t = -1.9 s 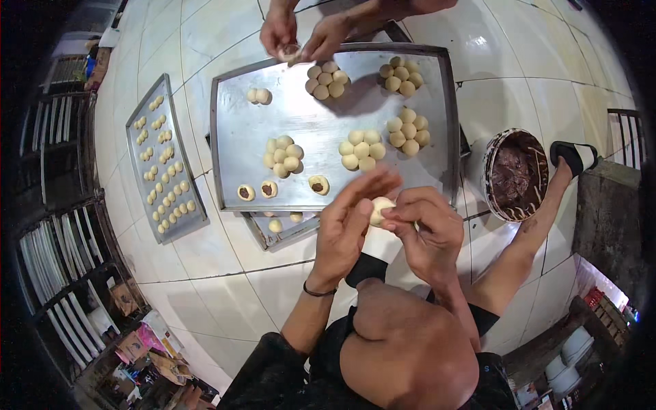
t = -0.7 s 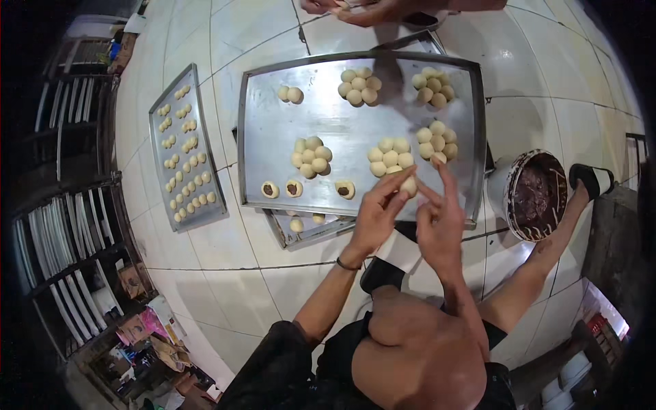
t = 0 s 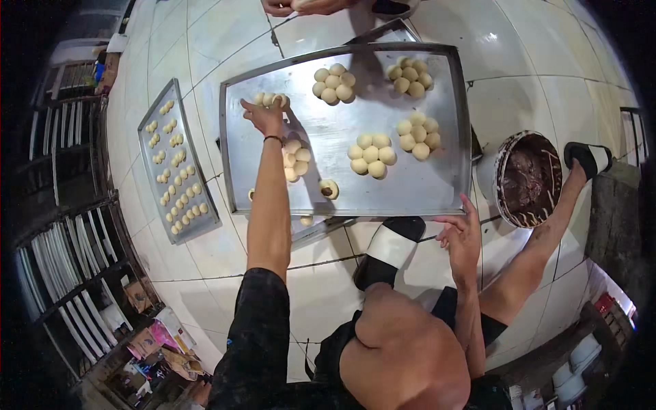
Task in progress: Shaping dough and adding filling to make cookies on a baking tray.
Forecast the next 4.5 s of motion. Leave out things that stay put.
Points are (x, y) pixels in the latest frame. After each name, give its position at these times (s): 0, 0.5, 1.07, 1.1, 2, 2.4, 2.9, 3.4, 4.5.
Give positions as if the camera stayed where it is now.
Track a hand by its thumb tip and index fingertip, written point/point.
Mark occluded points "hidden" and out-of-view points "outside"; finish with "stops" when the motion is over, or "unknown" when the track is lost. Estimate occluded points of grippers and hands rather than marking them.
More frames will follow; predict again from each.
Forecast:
chocolate-filled dough piece: (252, 195) (257, 203) (376, 194) (385, 196) (391, 206) (399, 217) (397, 213) (384, 238) (380, 204)
left hand: (277, 100)/(243, 100) (248, 178)/(249, 182) (334, 183)/(359, 169) (350, 189)/(372, 172) (391, 213)/(390, 179) (389, 225)/(398, 192) (392, 210)/(385, 174) (375, 230)/(351, 173) (375, 207)/(387, 195)
right hand: (451, 231)/(461, 198) (442, 236)/(438, 211) (389, 226)/(391, 181) (390, 224)/(393, 178) (400, 224)/(409, 202) (411, 232)/(417, 214) (409, 240)/(413, 229) (388, 253)/(388, 236) (390, 215)/(385, 195)

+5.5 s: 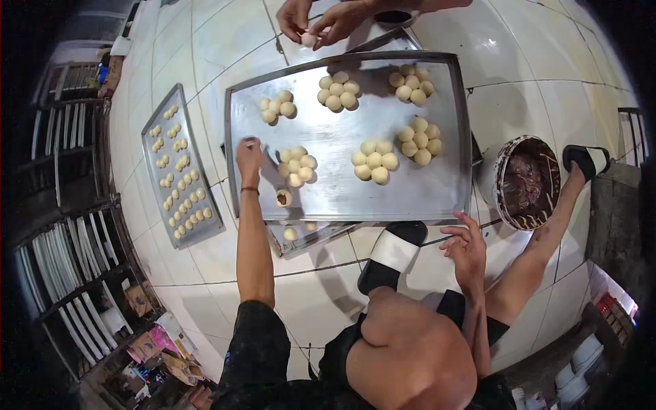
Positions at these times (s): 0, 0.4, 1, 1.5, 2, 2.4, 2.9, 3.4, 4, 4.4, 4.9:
chocolate-filled dough piece: (284, 198) (282, 205) (385, 204) (398, 185) (406, 210) (416, 232) (407, 220) (391, 218) (379, 188) (274, 123) (282, 118)
left hand: (259, 138)/(252, 134) (273, 185)/(279, 186) (361, 201)/(376, 185) (389, 191)/(388, 167) (402, 212)/(409, 188) (425, 232)/(443, 200) (397, 221)/(413, 192) (393, 216)/(407, 210) (378, 200)/(388, 178) (273, 120)/(251, 119) (290, 144)/(271, 136)
right hand: (455, 247)/(457, 217) (437, 252)/(434, 224) (391, 224)/(388, 184) (404, 213)/(406, 187) (415, 216)/(421, 202) (429, 231)/(435, 227) (411, 234)/(419, 223) (398, 227)/(400, 218) (400, 206)/(404, 176) (444, 230)/(447, 202) (415, 232)/(412, 211)

